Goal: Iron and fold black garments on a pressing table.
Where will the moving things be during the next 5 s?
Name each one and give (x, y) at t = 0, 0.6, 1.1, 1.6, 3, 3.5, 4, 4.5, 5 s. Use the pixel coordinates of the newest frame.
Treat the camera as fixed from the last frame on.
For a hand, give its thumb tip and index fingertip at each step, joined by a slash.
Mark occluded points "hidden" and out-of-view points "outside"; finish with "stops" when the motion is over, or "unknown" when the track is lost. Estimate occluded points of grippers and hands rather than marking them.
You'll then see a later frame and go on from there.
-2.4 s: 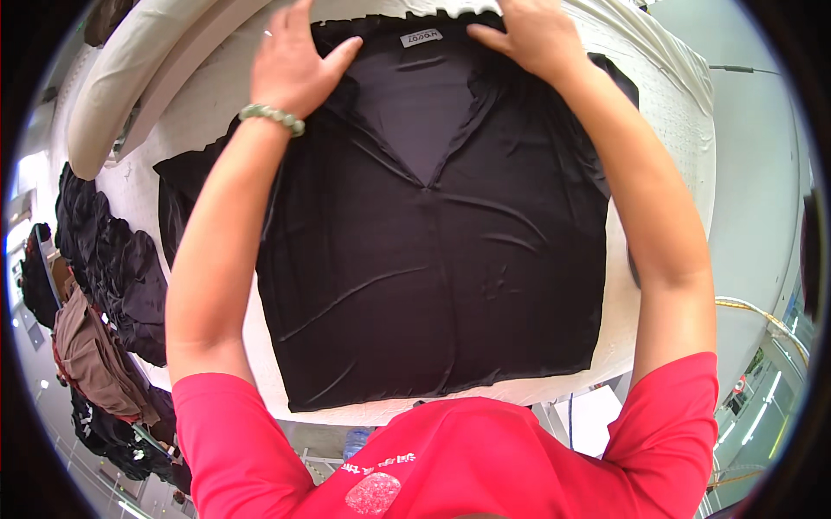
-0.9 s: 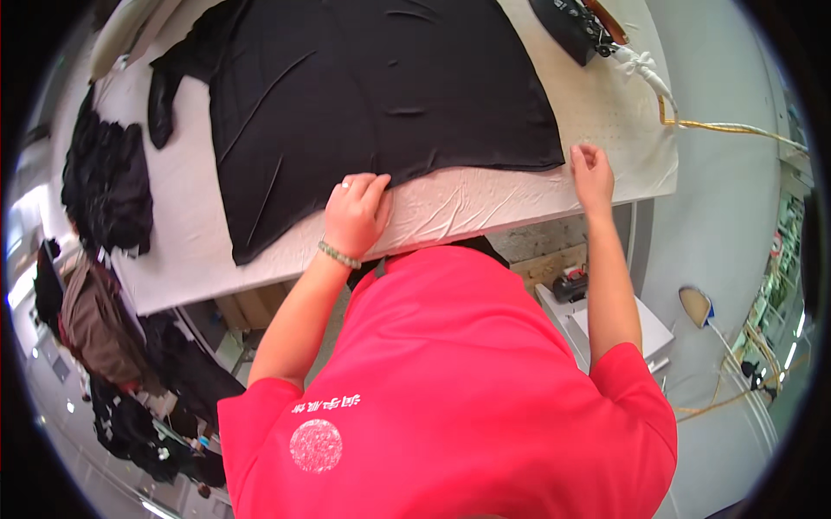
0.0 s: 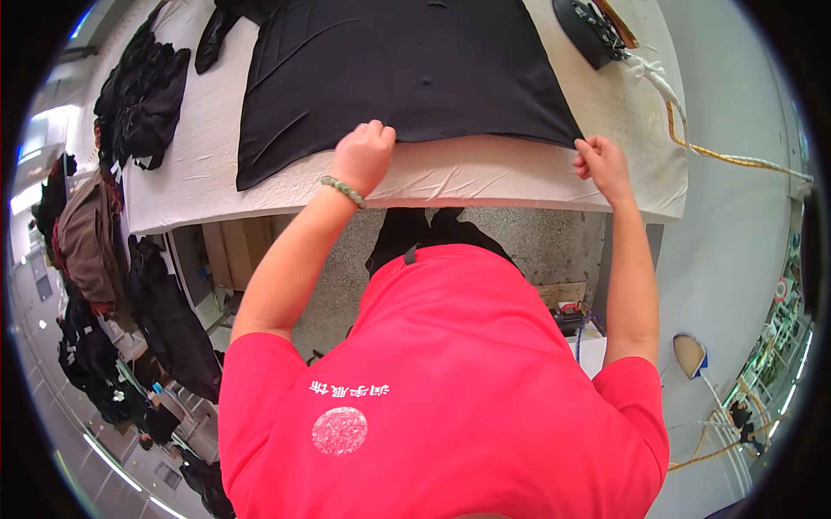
black V-neck blouse: (396, 52) (379, 69) (378, 41) (380, 62) (374, 54) (369, 45) (365, 52) (361, 48) (375, 62)
left hand: (382, 143)/(381, 144) (271, 144)/(264, 125) (306, 47)/(310, 35) outside (376, 3)/outside outside (362, 1)/outside (261, 88)/(262, 64) (289, 115)/(286, 93)
right hand: (577, 139)/(578, 151) (463, 130)/(469, 103) (441, 159)/(447, 152) (405, 162)/(400, 171) (387, 146)/(389, 148) (389, 154)/(385, 161) (400, 159)/(403, 177) (426, 71)/(430, 40) (488, 103)/(489, 69)

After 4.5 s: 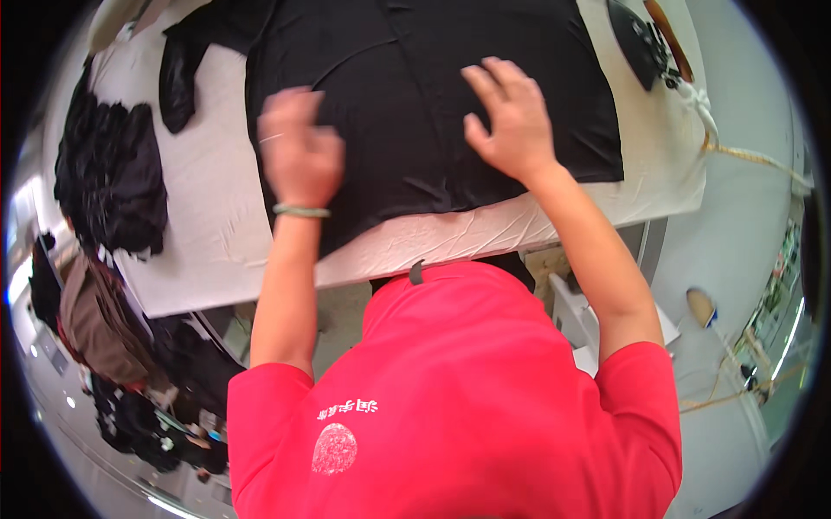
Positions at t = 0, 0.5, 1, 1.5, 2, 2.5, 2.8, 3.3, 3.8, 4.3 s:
black V-neck blouse: (415, 84) (439, 104) (434, 82) (404, 41) (406, 30) stops
left hand: (273, 141)/(265, 111) (324, 172)/(314, 146) (287, 202)/(266, 182) (257, 55)/(255, 27) outside outside outside outside (365, 21)/outside outside
right hand: (493, 108)/(497, 70) (554, 138)/(558, 102) (606, 152)/(615, 120) (509, 8)/outside outside outside outside (403, 236)/(374, 203) (446, 20)/outside outside

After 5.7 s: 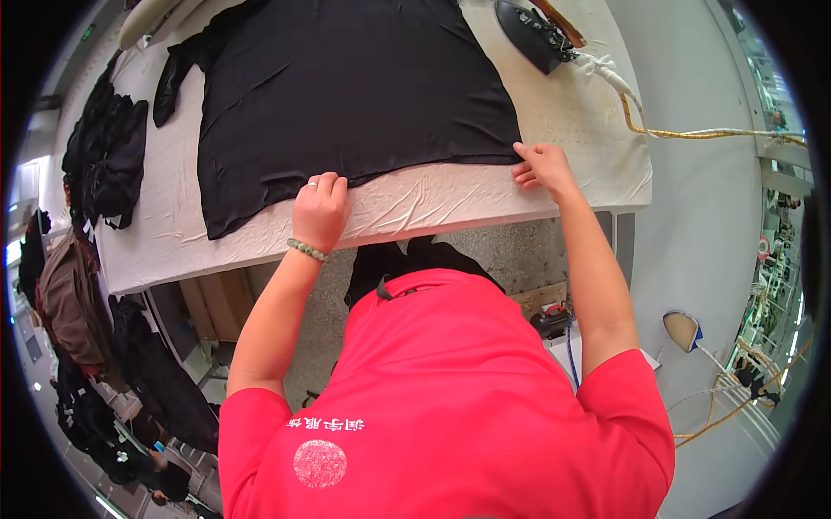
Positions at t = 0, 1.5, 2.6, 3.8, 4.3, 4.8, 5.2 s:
black V-neck blouse: (351, 84) (324, 110) (315, 89) (322, 59) (314, 53) (331, 64) (336, 61)
left hand: (339, 192)/(341, 183) (340, 189)/(339, 185) (218, 226)/(213, 232) (305, 51)/(306, 31) outside outside outside
right hand: (517, 146)/(522, 160) (372, 176)/(367, 172) (351, 190)/(354, 185) (336, 80)/(336, 52) (309, 29)/(315, 1) (491, 4)/outside (545, 29)/(563, 25)

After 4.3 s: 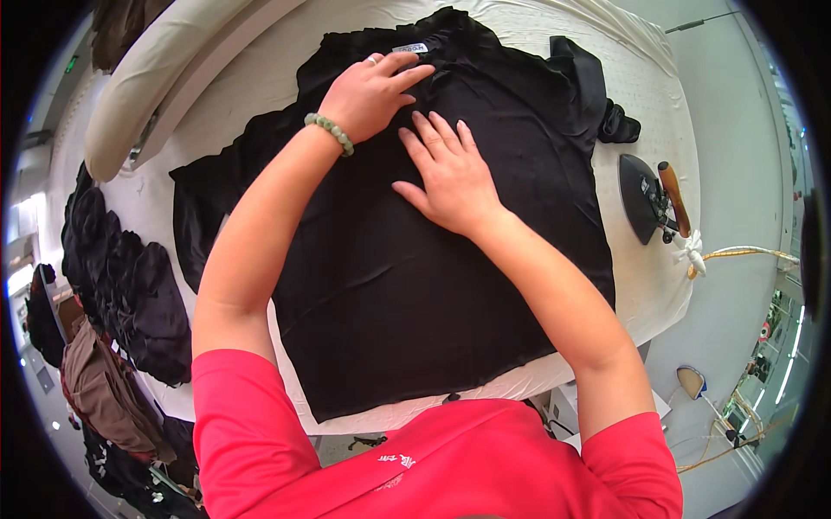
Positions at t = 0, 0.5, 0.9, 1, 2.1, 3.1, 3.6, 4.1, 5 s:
black V-neck blouse: (422, 227) (437, 223) (444, 220) (443, 221) (422, 233) (375, 279) (377, 274) (412, 269) (444, 307)
steam iron with wooden handle: (651, 199) (651, 199) (648, 192) (630, 181) (430, 131) (399, 282) (362, 286) (454, 250) (487, 376)
left hand: (412, 98)/(422, 73) (420, 78)/(412, 59) (422, 77)/(413, 60) (422, 77)/(414, 59) (405, 76)/(397, 60) (299, 354)/(297, 358) (286, 360)/(292, 366) (284, 357)/(287, 363) (323, 388)/(318, 384)
right hand: (406, 180)/(411, 132) (624, 176)/(646, 150) (655, 195)/(668, 182) (639, 188)/(645, 182) (431, 104)/(468, 130) (423, 288)/(413, 248) (379, 294)/(387, 255) (467, 256)/(475, 228) (508, 393)/(505, 371)

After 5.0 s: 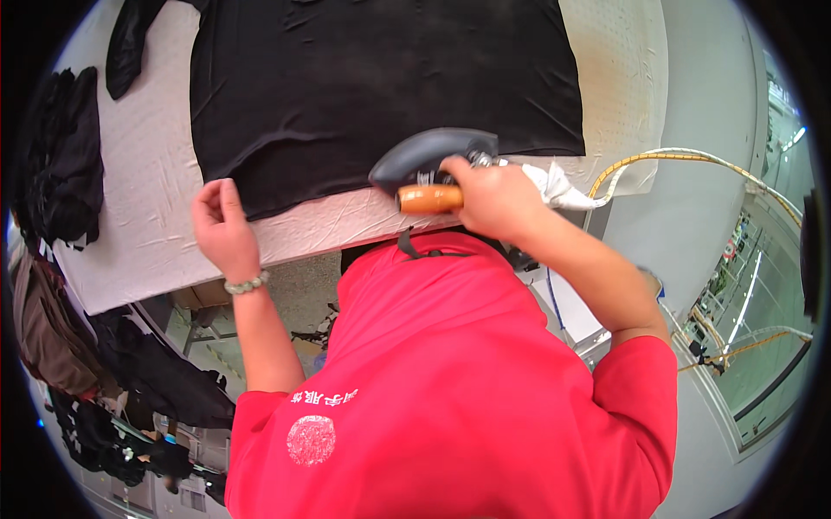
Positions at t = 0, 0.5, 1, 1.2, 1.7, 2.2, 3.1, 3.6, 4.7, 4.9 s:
black V-neck blouse: (383, 71) (414, 44) (424, 49) (426, 51) (431, 77) (424, 74) (398, 87) (368, 87) (352, 87) (356, 87)
steam iron with wooden handle: (434, 169) (599, 99) (613, 101) (613, 101) (613, 101) (613, 101) (609, 100) (419, 190) (318, 214) (286, 227)
left hand: (227, 182)/(223, 184) (400, 188)/(397, 180) (402, 156)/(402, 132) (401, 154)/(402, 130) (464, 162)/(466, 142) (491, 182)/(495, 165) (329, 216)/(317, 207) (239, 217)/(225, 211) (224, 224)/(220, 221) (223, 223)/(213, 223)
right hand: (461, 194)/(457, 161) (604, 96)/(611, 87) (561, 136)/(562, 143) (579, 127)/(578, 133) (542, 154)/(545, 138) (542, 160)/(544, 142) (616, 93)/(621, 101) (446, 192)/(455, 156) (326, 226)/(343, 187) (283, 260)/(309, 214)

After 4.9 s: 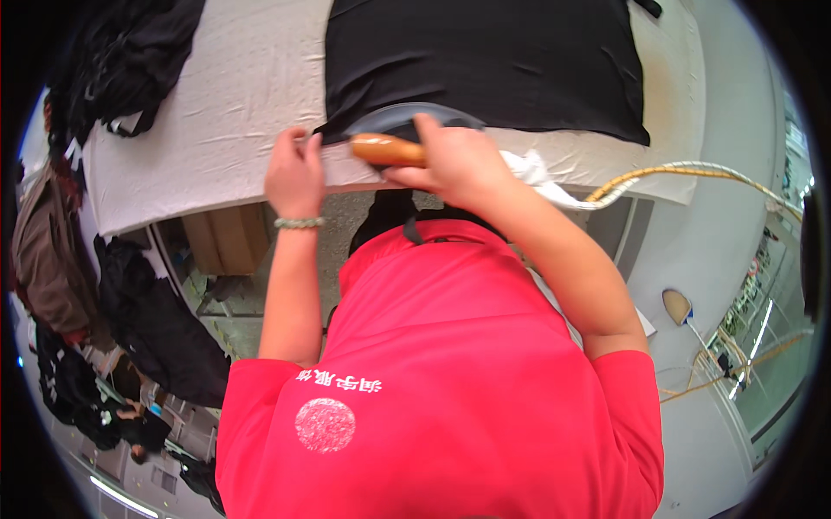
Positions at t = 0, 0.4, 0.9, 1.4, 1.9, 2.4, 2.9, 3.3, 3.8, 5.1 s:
black V-neck blouse: (480, 45) (484, 49) (505, 47) (519, 60) (521, 65) (520, 64) (517, 64) (523, 73) (518, 70) (514, 64)
steam iron with wooden handle: (405, 140) (418, 139) (610, 175) (629, 155) (593, 142) (602, 142) (597, 141) (580, 145) (589, 149) (611, 142)
left hand: (314, 137)/(301, 137) (313, 140)/(293, 139) (355, 150)/(351, 149) (506, 121)/(505, 134) (509, 117)/(511, 134) (508, 128)/(510, 140) (512, 115)/(506, 124) (519, 122)/(507, 130) (520, 126)/(508, 131) (515, 119)/(507, 117)
right hand: (393, 174)/(429, 136) (412, 175)/(442, 141) (616, 184)/(628, 161) (635, 157)/(641, 140) (603, 154)/(606, 132) (610, 148)/(616, 123) (604, 146)/(611, 123) (587, 153)/(594, 135) (594, 159)/(601, 131) (614, 149)/(623, 134)

